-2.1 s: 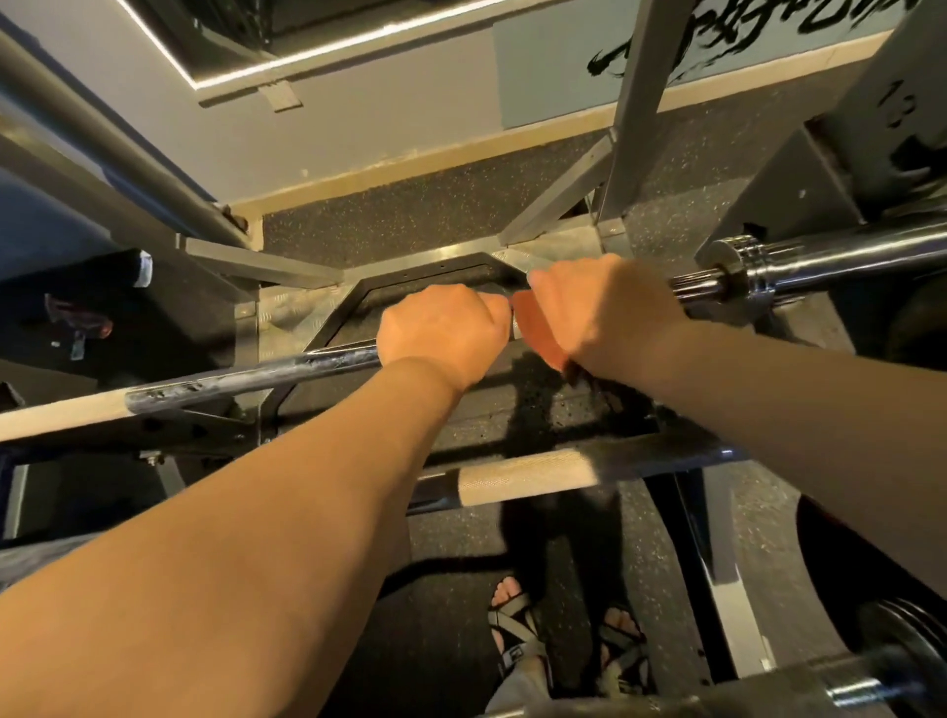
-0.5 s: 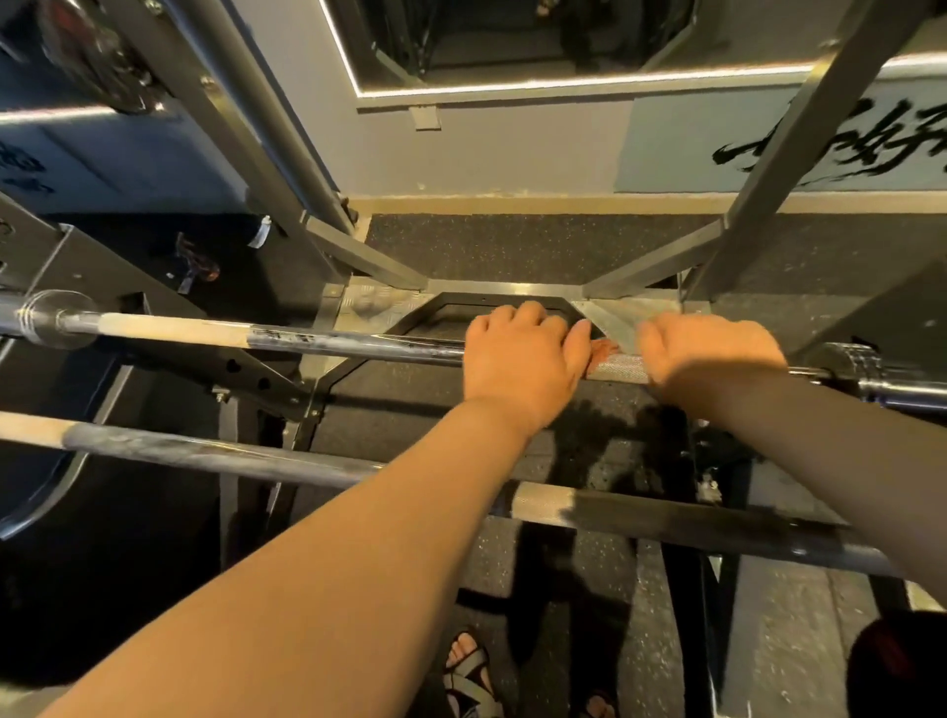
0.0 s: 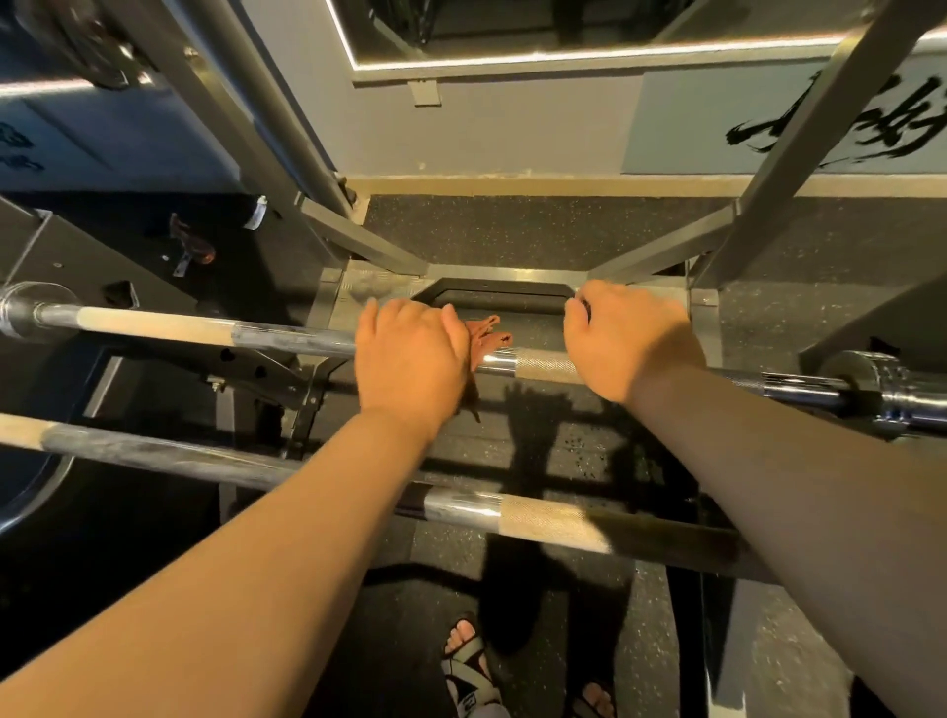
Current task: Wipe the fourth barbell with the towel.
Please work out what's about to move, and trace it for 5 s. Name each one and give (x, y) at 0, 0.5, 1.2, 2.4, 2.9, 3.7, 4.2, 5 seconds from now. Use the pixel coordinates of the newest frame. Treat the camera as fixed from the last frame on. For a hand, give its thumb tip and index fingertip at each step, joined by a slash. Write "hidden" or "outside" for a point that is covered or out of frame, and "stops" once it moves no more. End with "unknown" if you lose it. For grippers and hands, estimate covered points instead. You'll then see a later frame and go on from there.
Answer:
small reddish-orange towel: (476, 348) (462, 353) (477, 357) hidden (448, 358) (430, 357) (413, 358) (428, 357)
left hand: (445, 309)/(443, 350) (426, 325)/(430, 354) (447, 311)/(444, 347) (538, 333)/(527, 348) (425, 347)/(415, 332) (385, 310)/(388, 345) (376, 303)/(387, 345) (503, 327)/(504, 349)
right hand: (572, 294)/(582, 313) (572, 315)/(584, 327) (572, 322)/(586, 335) (572, 324)/(586, 336) (560, 320)/(559, 325) (542, 318)/(540, 321) (538, 318)/(536, 314) (527, 315)/(540, 328)

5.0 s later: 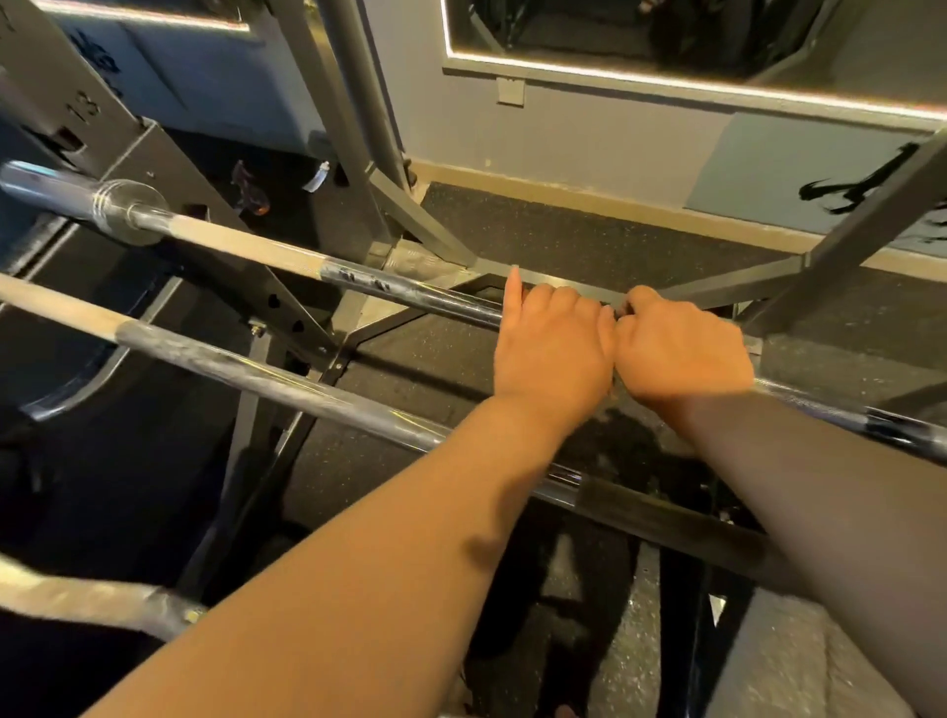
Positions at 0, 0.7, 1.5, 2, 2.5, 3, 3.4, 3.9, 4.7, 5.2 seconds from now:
small reddish-orange towel: (515, 327) (529, 328) (450, 280) (567, 379) (568, 382) (556, 312) (545, 320) (570, 323) (427, 270) (474, 302)
left hand: (602, 310)/(589, 336) (512, 292)/(508, 311) (533, 291)/(520, 298) (580, 301)/(561, 333) (599, 305)/(584, 329) (544, 287)/(528, 315) (526, 316)/(521, 313) (554, 314)/(550, 317) (511, 279)/(502, 307) (451, 276)/(454, 295)

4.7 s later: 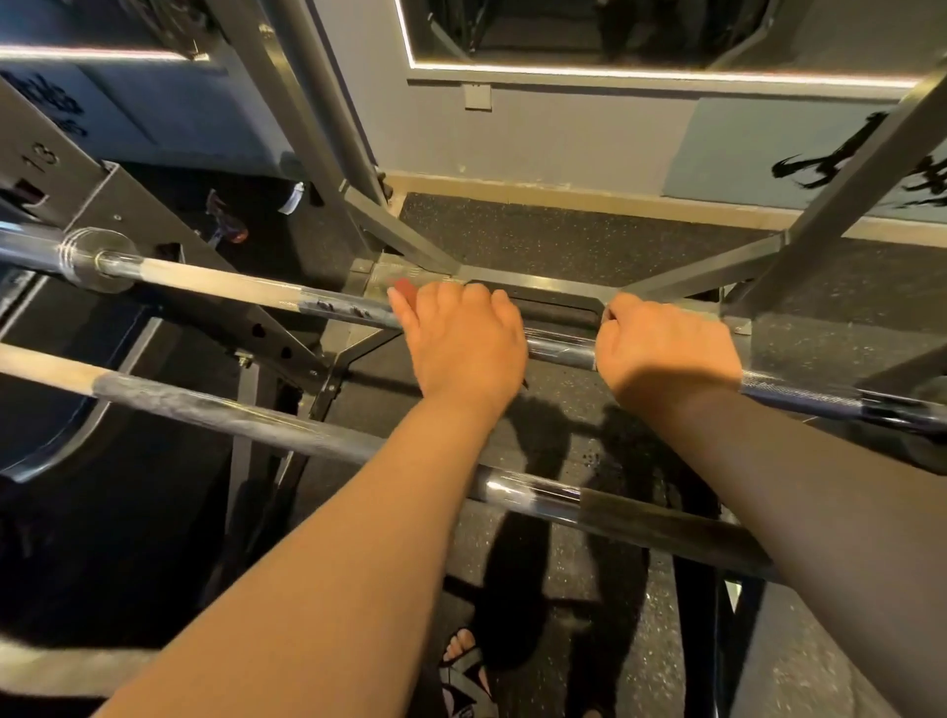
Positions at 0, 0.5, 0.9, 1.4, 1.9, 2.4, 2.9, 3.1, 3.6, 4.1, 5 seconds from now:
small reddish-orange towel: (405, 292) (457, 319) (527, 321) (504, 325) (555, 336) (529, 323) (526, 322) (413, 308) (497, 317) (399, 294) (459, 313)
left hand: (490, 293)/(485, 321) (430, 295)/(435, 313) (515, 301)/(493, 311) (478, 314)/(476, 287) (538, 332)/(532, 322) (523, 328)/(513, 317) (509, 329)/(513, 314) (385, 294)/(398, 295) (481, 311)/(483, 320) (370, 277)/(375, 306) (437, 311)/(449, 288)
right hand: (610, 309)/(615, 325) (613, 309)/(619, 323) (618, 311)/(620, 328) (614, 311)/(620, 327) (611, 313)/(620, 331) (613, 313)/(616, 335) (613, 330)/(635, 353) (606, 308)/(629, 348) (612, 314)/(615, 327) (499, 288)/(504, 285) (495, 287)/(501, 289)

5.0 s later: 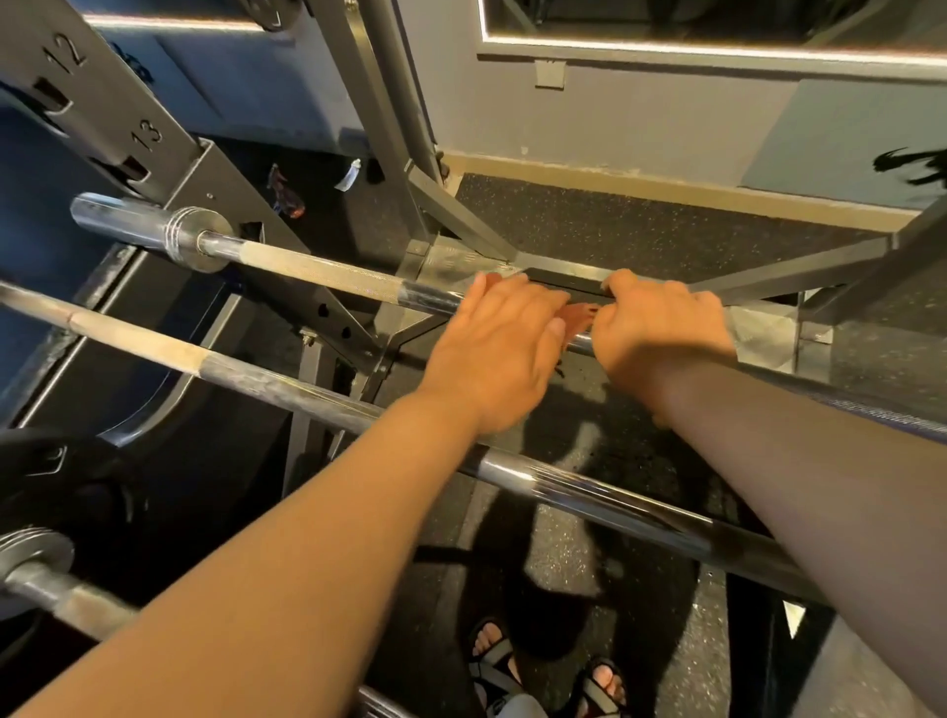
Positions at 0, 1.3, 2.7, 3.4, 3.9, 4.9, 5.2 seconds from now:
small reddish-orange towel: (571, 318) (428, 283) (401, 275) (436, 345) (436, 286) (459, 295) (358, 256)
left hand: (551, 317)/(558, 290) (416, 284)/(421, 260) (431, 323)/(415, 266) (490, 270)/(460, 301) (422, 265)/(413, 291) (435, 276)/(437, 289) (440, 259)/(444, 288)
right hand: (609, 292)/(609, 292) (526, 278)/(534, 265) (521, 281)/(528, 287) (521, 279)/(529, 285) (526, 280)/(529, 277) (525, 283)/(535, 294) (525, 292)/(533, 301)

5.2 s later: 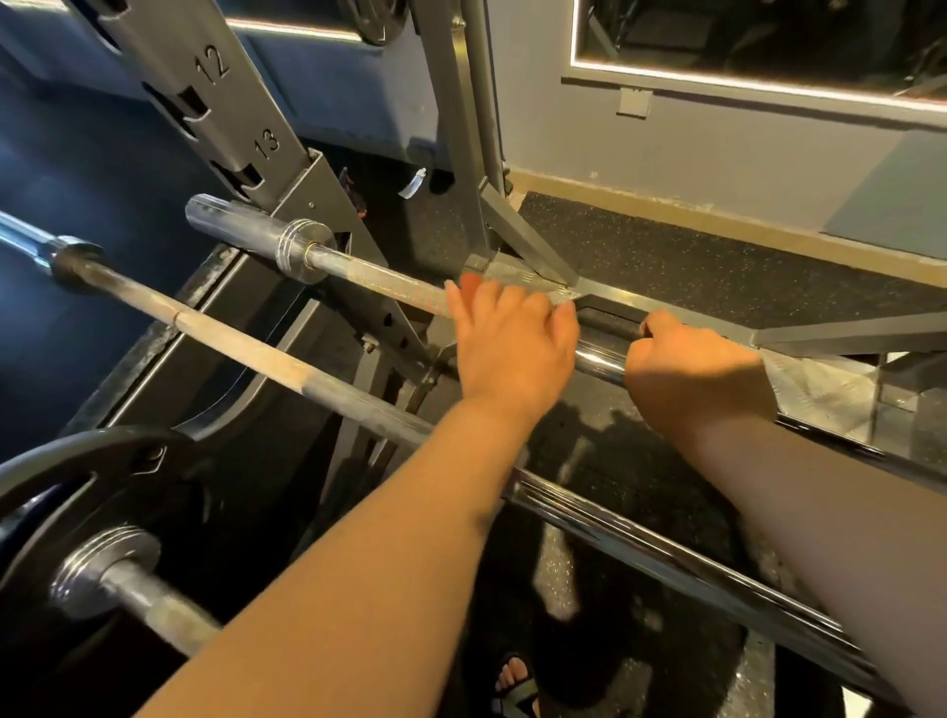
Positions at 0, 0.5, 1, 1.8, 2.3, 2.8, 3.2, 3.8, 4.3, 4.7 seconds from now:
small reddish-orange towel: (472, 287) (418, 273) (396, 267) (435, 277) (526, 313) (402, 265) (382, 258) (421, 273) (422, 278) (373, 254)
left hand: (561, 302)/(552, 327) (495, 282)/(492, 299) (465, 279)/(466, 304) (501, 307)/(504, 322) (511, 329)/(513, 322) (465, 272)/(470, 300) (437, 277)/(450, 295) (489, 306)/(502, 323) (503, 310)/(516, 316) (448, 301)/(442, 293)
right hand: (645, 344)/(650, 354) (655, 338)/(656, 352) (656, 333)/(659, 359) (646, 330)/(657, 362) (588, 324)/(592, 310) (554, 306)/(563, 298) (549, 295)/(557, 300) (547, 295)/(554, 308) (540, 297)/(551, 312) (544, 294)/(550, 305)

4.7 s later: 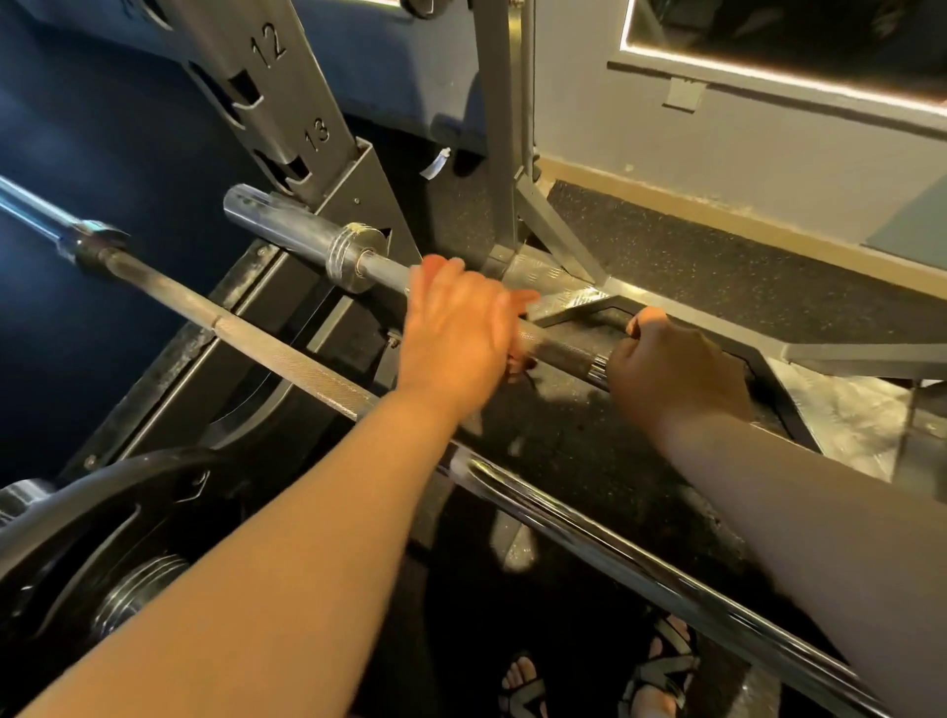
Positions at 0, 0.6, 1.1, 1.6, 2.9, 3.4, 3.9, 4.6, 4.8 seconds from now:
small reddish-orange towel: (438, 271) (463, 280) (465, 286) (453, 280) (390, 252) (399, 254) (414, 258) (515, 313) (544, 329)
left hand: (518, 328)/(509, 316) (511, 307)/(510, 298) (529, 309)/(532, 305) (527, 306)/(532, 311) (456, 280)/(459, 284) (466, 284)/(472, 286) (472, 271)/(471, 300) (564, 331)/(563, 345) (524, 313)/(527, 320)
right hand: (628, 329)/(629, 339) (632, 328)/(631, 343) (636, 329)/(636, 349) (632, 328)/(634, 348) (598, 316)/(595, 298) (596, 317)/(593, 299) (592, 312)/(587, 300) (597, 313)/(596, 307) (606, 320)/(597, 313)

